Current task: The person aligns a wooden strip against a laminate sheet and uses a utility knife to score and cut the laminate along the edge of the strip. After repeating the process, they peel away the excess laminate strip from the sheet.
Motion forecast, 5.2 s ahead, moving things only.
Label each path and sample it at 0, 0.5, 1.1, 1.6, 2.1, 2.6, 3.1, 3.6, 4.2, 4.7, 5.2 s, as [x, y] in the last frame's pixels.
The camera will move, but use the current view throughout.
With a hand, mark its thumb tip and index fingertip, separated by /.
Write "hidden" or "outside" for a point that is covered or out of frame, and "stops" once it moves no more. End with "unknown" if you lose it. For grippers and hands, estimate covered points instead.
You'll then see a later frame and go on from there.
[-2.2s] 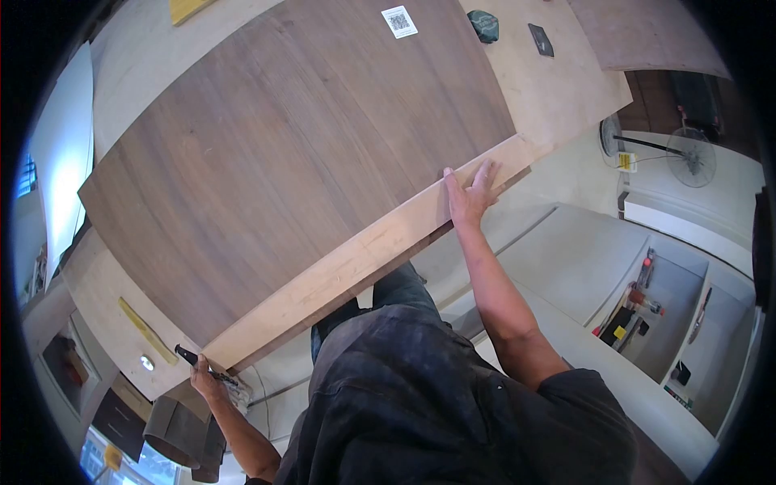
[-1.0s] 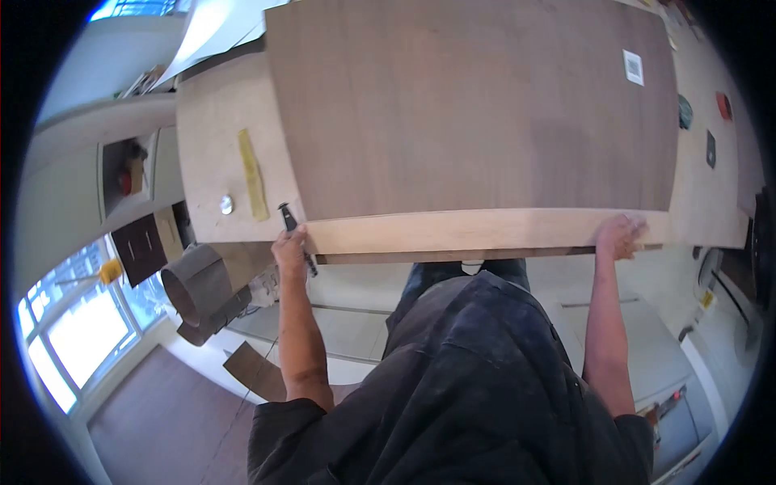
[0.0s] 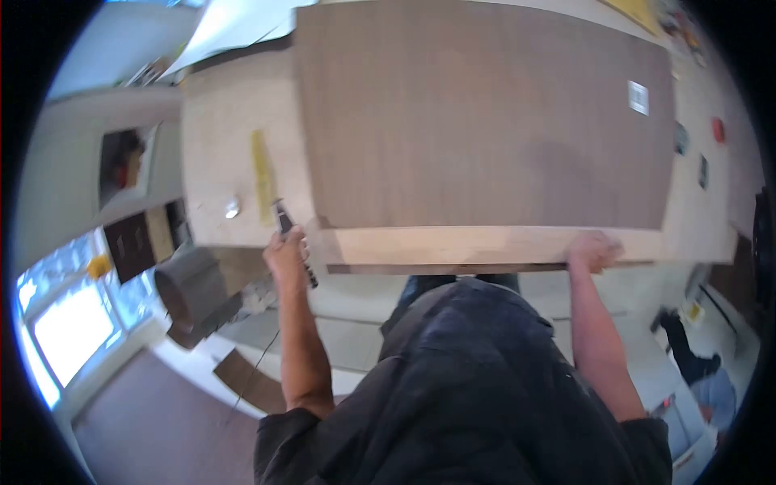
utility knife: [292, 238] [464, 212] [586, 230] [646, 228] [656, 232] [657, 231] [656, 231] [630, 229] [628, 224] [656, 230] [657, 231]
long light wooden strip: [487, 245] [513, 243] [563, 244] [572, 247] [571, 249] [562, 253] [561, 251] [550, 247] [555, 247] [569, 244] [569, 246]
left hand: [300, 229]/[297, 231] [467, 221]/[469, 208] [585, 241]/[599, 207] [638, 235]/[652, 217] [649, 236]/[660, 225] [645, 233]/[658, 226] [646, 235]/[659, 226] [614, 235]/[632, 221] [610, 233]/[632, 217] [649, 232]/[661, 222] [647, 232]/[659, 225]

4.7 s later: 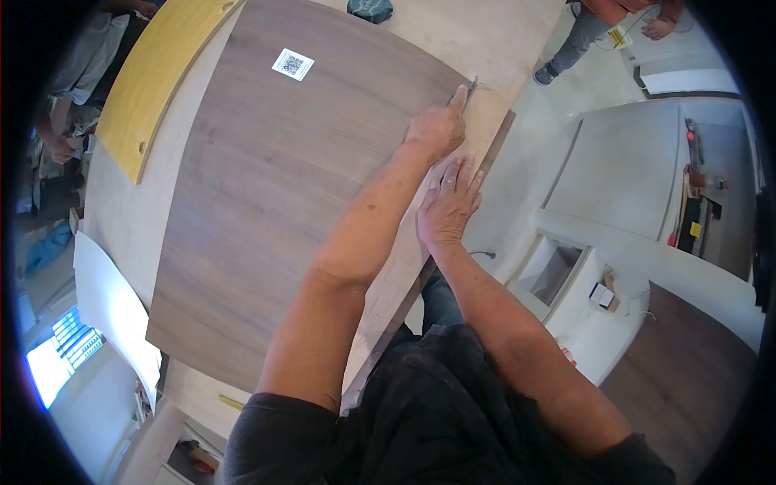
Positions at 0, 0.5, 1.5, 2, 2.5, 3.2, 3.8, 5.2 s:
utility knife: [463, 103] [463, 103] [337, 327] [431, 128] [461, 98] [453, 119] [352, 301] [426, 168]
long light wooden strip: [406, 251] [407, 253] [390, 280] [405, 258] [405, 252] [407, 263] [397, 270] [400, 269]
left hand: [459, 117]/[458, 88] [455, 124]/[459, 94] [331, 353]/[331, 321] [427, 154]/[424, 113] [453, 120]/[458, 86] [448, 145]/[449, 112] [344, 331]/[348, 293] [418, 201]/[422, 162]

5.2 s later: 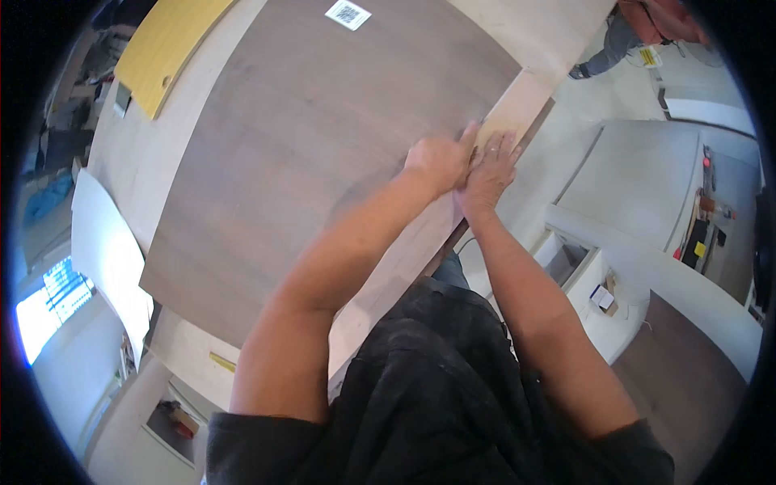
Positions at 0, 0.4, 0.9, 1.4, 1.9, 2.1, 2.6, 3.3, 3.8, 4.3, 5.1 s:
utility knife: [473, 132] [379, 255] [333, 332] [333, 335] [332, 326] [339, 298] [425, 188] [417, 207] [330, 325] [304, 356] [433, 185]
long light wooden strip: [429, 230] [425, 229] [411, 252] [394, 271] [401, 267] [407, 256] [427, 241] [423, 247] [400, 257] [405, 256] [424, 250]
left hand: [461, 162]/[469, 126] [369, 285]/[371, 248] [345, 338]/[343, 331] [346, 337]/[344, 332] [337, 333]/[333, 312] [341, 314]/[333, 281] [415, 208]/[426, 174] [405, 228]/[413, 204] [324, 345]/[328, 316] [300, 370]/[301, 347] [425, 203]/[432, 185]
right hand: [476, 150]/[501, 134] [477, 149]/[500, 132] [481, 149]/[502, 133] [401, 246]/[427, 223] [371, 286]/[397, 267] stops

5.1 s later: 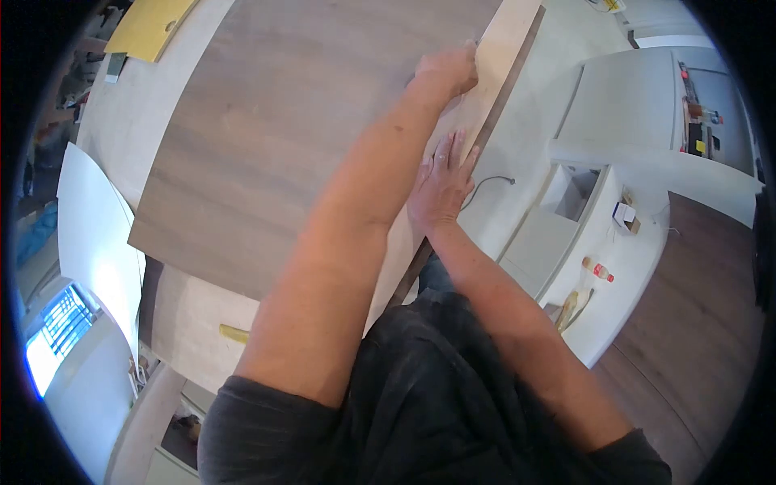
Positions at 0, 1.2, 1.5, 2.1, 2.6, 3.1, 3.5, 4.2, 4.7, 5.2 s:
utility knife: [469, 52] [380, 176] [466, 58] [379, 219] [329, 316] [339, 298] [310, 285] [353, 280] [321, 345] [385, 185]
long light wooden strip: [477, 107] [465, 104] [473, 111] [455, 122] [448, 139] [443, 150] [429, 177] [425, 181] [428, 180] [444, 152]
left hand: [466, 67]/[467, 56] [373, 205]/[374, 163] [463, 75]/[461, 63] [372, 249]/[378, 207] [337, 338]/[324, 308] [345, 303]/[347, 291] [318, 300]/[307, 271] [350, 303]/[348, 268] [319, 364]/[316, 339] [379, 204]/[381, 162]
right hand: [426, 164]/[451, 135] [427, 161]/[450, 136] [426, 163]/[451, 134] [429, 157]/[450, 135] [427, 164]/[449, 140] [407, 200]/[433, 174] [382, 242]/[407, 218] [384, 240]/[406, 217] [385, 240]/[408, 215] [386, 240]/[415, 216]

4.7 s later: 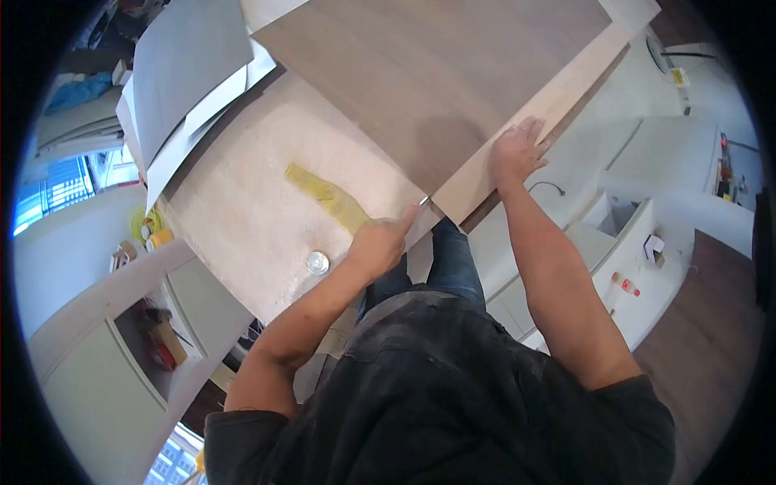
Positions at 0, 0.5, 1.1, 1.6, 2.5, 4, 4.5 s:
utility knife: [415, 211] [528, 87] [542, 83] [418, 205] [575, 57] [474, 127] [573, 60]
long light wooden strip: [564, 90] [573, 82] [562, 93] [562, 85] [582, 81] [570, 83] [575, 85]
left hand: [400, 237]/[413, 201] [521, 97]/[528, 72] [531, 98]/[540, 81] [402, 233]/[416, 197] [568, 65]/[570, 56] [463, 146]/[469, 112] [572, 61]/[574, 52]

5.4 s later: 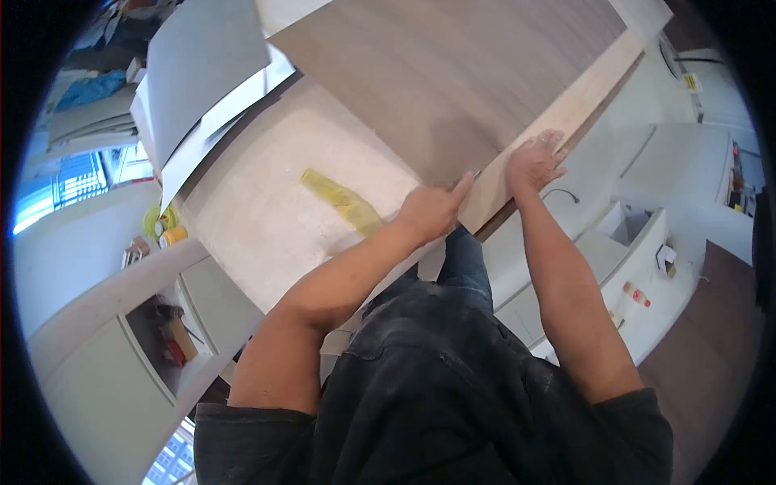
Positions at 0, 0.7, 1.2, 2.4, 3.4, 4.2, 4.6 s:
utility knife: [468, 182] [495, 136] [576, 73] [431, 217] [579, 77] [433, 215] [446, 183]
left hand: [451, 209]/[467, 173] [489, 149]/[495, 121] [580, 73]/[581, 65] [414, 241]/[428, 208] [585, 79]/[585, 71] [412, 243]/[430, 211] [436, 209]/[443, 174]

